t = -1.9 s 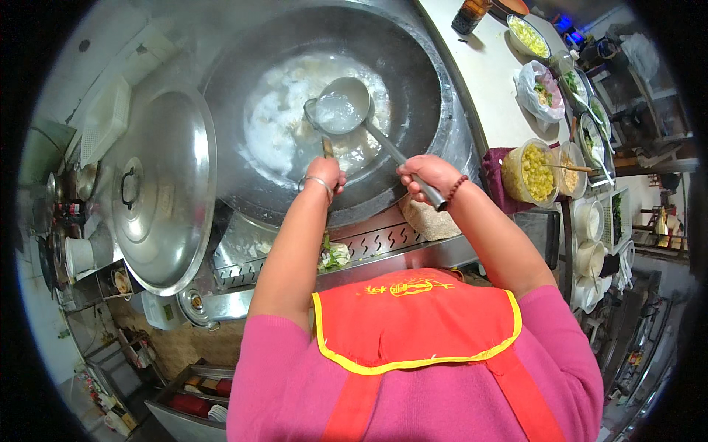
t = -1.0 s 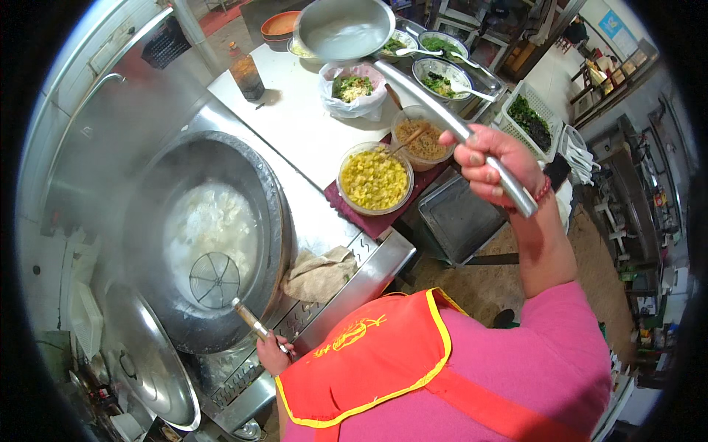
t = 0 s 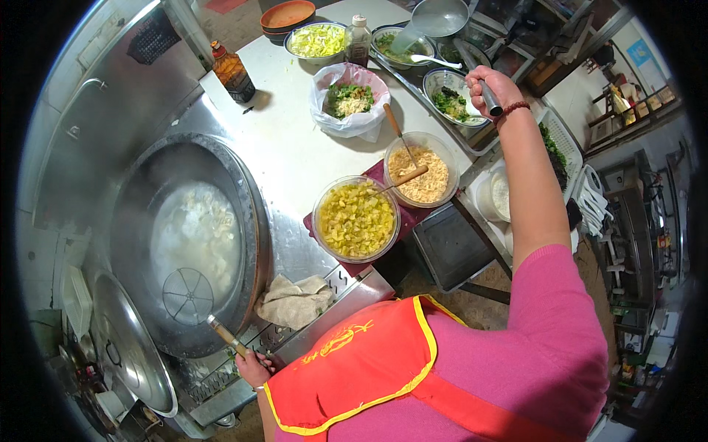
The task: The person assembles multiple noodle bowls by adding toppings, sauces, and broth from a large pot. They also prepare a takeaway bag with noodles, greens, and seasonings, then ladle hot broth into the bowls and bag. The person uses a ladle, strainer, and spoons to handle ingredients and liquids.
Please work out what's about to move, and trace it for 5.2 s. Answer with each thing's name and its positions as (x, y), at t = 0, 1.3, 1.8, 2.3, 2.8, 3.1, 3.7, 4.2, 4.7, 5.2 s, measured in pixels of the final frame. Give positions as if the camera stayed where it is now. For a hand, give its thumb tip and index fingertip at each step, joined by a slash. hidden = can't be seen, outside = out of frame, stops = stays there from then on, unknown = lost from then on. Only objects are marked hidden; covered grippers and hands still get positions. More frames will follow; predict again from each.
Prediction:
long-handled steel ladle: (455, 39) (494, 70) (518, 104) (510, 99) (181, 216) (179, 218) (190, 194) (190, 195) (181, 179) (173, 204)
wire strainer with wooden handle: (209, 318) (209, 316) (210, 314) (205, 315) (176, 279) (184, 260) (179, 254) (180, 252) (160, 239) (186, 238)
left hand: (246, 349)/(248, 350) (244, 348)/(247, 349) (245, 346)/(247, 347) (236, 348)/(239, 348) (191, 315)/(194, 313) (191, 286)/(196, 287) (185, 279)/(190, 279) (185, 280)/(191, 279) (169, 263)/(176, 264) (195, 256)/(201, 257)
right hand: (470, 72)/(475, 78) (523, 123)/(516, 124) (528, 177)/(530, 182) (512, 200)/(513, 190) (263, 286)/(264, 279) (227, 273)/(234, 270) (232, 259)/(240, 254) (232, 260)/(240, 255) (232, 245)/(238, 241) (220, 250)/(228, 246)

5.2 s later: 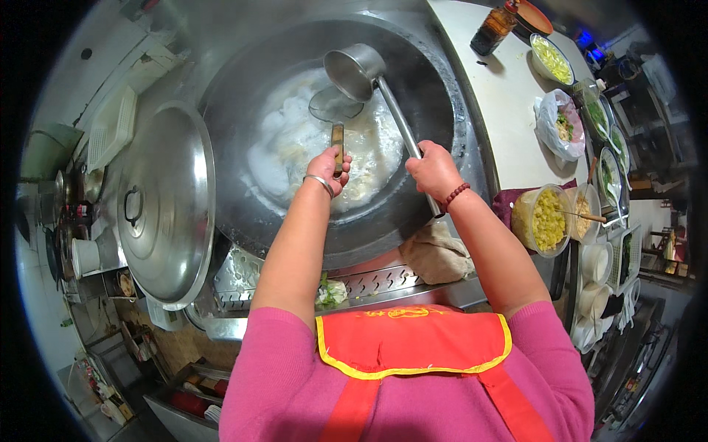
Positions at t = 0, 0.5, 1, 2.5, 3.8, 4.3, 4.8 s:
long-handled steel ladle: (379, 82) (357, 114) (383, 146) (645, 218) (649, 214) (653, 203) (651, 198)
wire strainer with wooden handle: (337, 124) (325, 140) (281, 154) (315, 220) (311, 220) stops
left hand: (336, 148)/(343, 153) (332, 166)/(336, 168) (289, 198)/(288, 197) (332, 270)/(333, 273) (329, 270)/(330, 273) stops
right hand: (410, 163)/(416, 164) (385, 179)/(390, 179) (429, 211)/(423, 214) (631, 263)/(626, 257) (634, 263)/(629, 255) (644, 238)/(640, 234) (643, 225)/(640, 222)

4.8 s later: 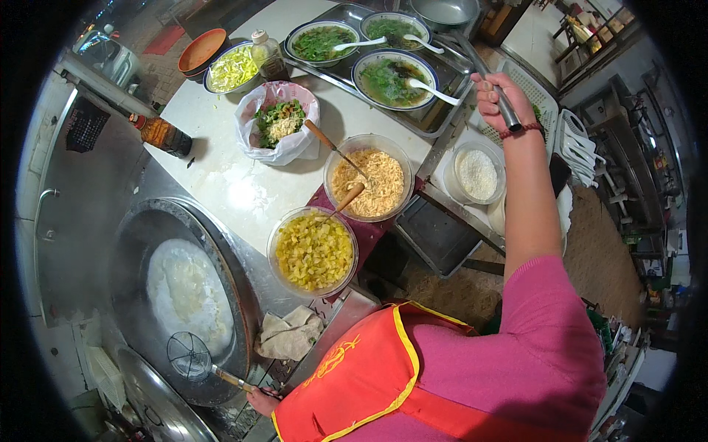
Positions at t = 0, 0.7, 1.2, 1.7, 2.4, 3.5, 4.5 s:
long-handled steel ladle: (460, 35) (461, 74) (299, 140) (184, 268) (89, 144) (171, 267) (163, 279)
wire strainer with wooden handle: (212, 368) (213, 365) (214, 364) (204, 385) (195, 385) (184, 409) (192, 401)
left hand: (249, 388)/(255, 388) (251, 384)/(256, 385) (255, 386)/(258, 385) (247, 409)/(250, 407) (240, 415)/(233, 415) (234, 430)/(226, 429) (239, 425)/(231, 424)
right hand: (486, 75)/(478, 77) (507, 154)/(493, 150) (425, 283)/(391, 267) (244, 333)/(244, 323) (96, 251)/(110, 247) (96, 366)/(95, 358) (97, 359)/(110, 368)

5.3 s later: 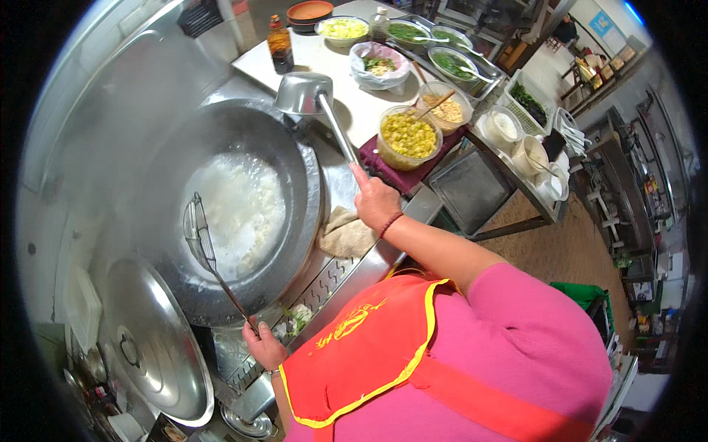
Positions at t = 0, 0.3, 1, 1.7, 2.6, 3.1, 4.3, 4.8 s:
wire strainer with wooden handle: (215, 273) (252, 246) (251, 285) (249, 291) (251, 285) (252, 284) stops
clear sauce bottle with white cap: (379, 25) (379, 25) (378, 27) (335, 39) stops
white plastic soup spoon: hidden hidden (439, 26) (439, 26) (431, 14) (433, 22) (432, 27) (470, 38)
left hand: (259, 324)/(251, 317) (296, 291)/(295, 285) (304, 296)/(303, 295) (302, 301)/(300, 303) (298, 300)/(299, 301) (299, 299)/(301, 301) (297, 298)/(299, 301) (293, 297)/(297, 300)
right hand: (361, 194)/(355, 165) (361, 169)/(364, 163) (373, 37)/(380, 20) (396, 30)/(395, 29) (437, 22)/(436, 22) (445, 30)/(441, 30) (446, 38)/(442, 39) (486, 49)/(482, 50)

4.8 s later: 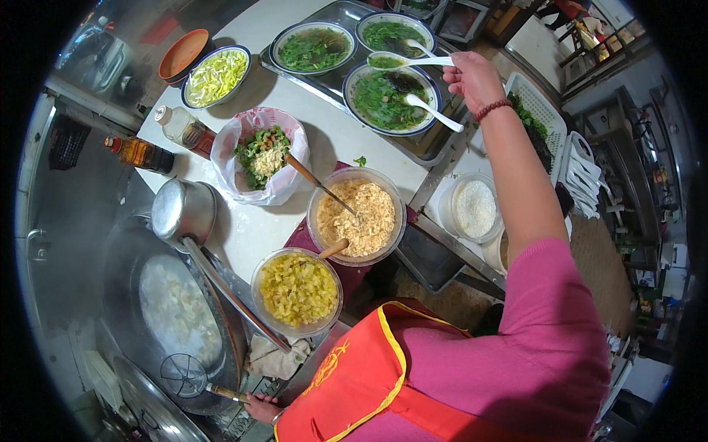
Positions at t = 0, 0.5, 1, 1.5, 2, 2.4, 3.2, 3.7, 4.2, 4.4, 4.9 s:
white plastic soup spoon: (407, 62) (360, 33) (330, 40) (322, 51) (381, 43) (353, 35) (334, 51) (328, 55) (325, 57) (345, 48) (373, 33)
right hand: (453, 57)/(447, 57) (400, 35)/(396, 34) (368, 35)/(366, 37) (370, 43)/(367, 43) (438, 39)/(432, 34) (391, 29)/(387, 29) (377, 37)/(373, 37) (368, 39)/(365, 40) (370, 42)/(367, 46) (395, 38)/(394, 41) (423, 37)/(416, 32)

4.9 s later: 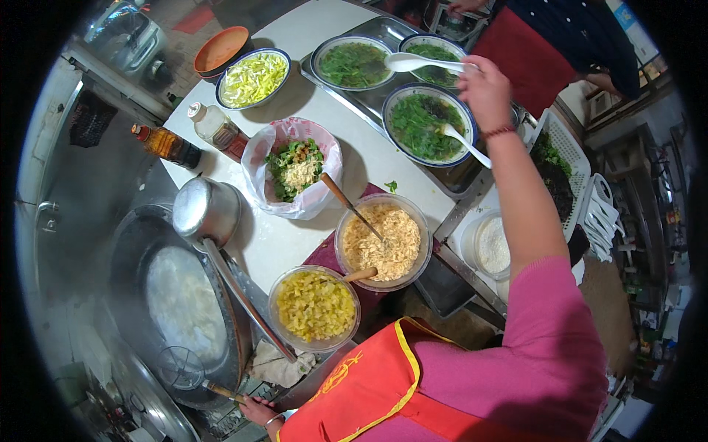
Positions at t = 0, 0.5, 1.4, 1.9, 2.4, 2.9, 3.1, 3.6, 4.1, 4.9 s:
wire strainer with wooden handle: (205, 382) (205, 383) (205, 382) (205, 381) (205, 381) (205, 380) (204, 380) (204, 380) (205, 381) (174, 379)
white plastic soup spoon: (425, 63) (372, 61) (365, 75) (447, 81) (350, 64) (355, 76) (364, 78) (406, 66) (368, 82) hidden
left hand: (242, 396)/(247, 396) (243, 396)/(248, 397) (242, 395)/(246, 396) (243, 395)/(247, 396) (242, 394)/(248, 395) (242, 394)/(247, 393) (242, 394)/(247, 393) (242, 393)/(248, 395) (241, 392)/(247, 394) (212, 413)/(211, 402)
right hand: (467, 68)/(460, 62) (401, 54)/(397, 54) (404, 67)/(402, 69) (484, 103)/(478, 95) (372, 66)/(368, 61) (382, 87)/(375, 82) (391, 91)/(386, 86) (443, 80)/(431, 74) (382, 106)/(381, 106) (257, 401)/(258, 390)

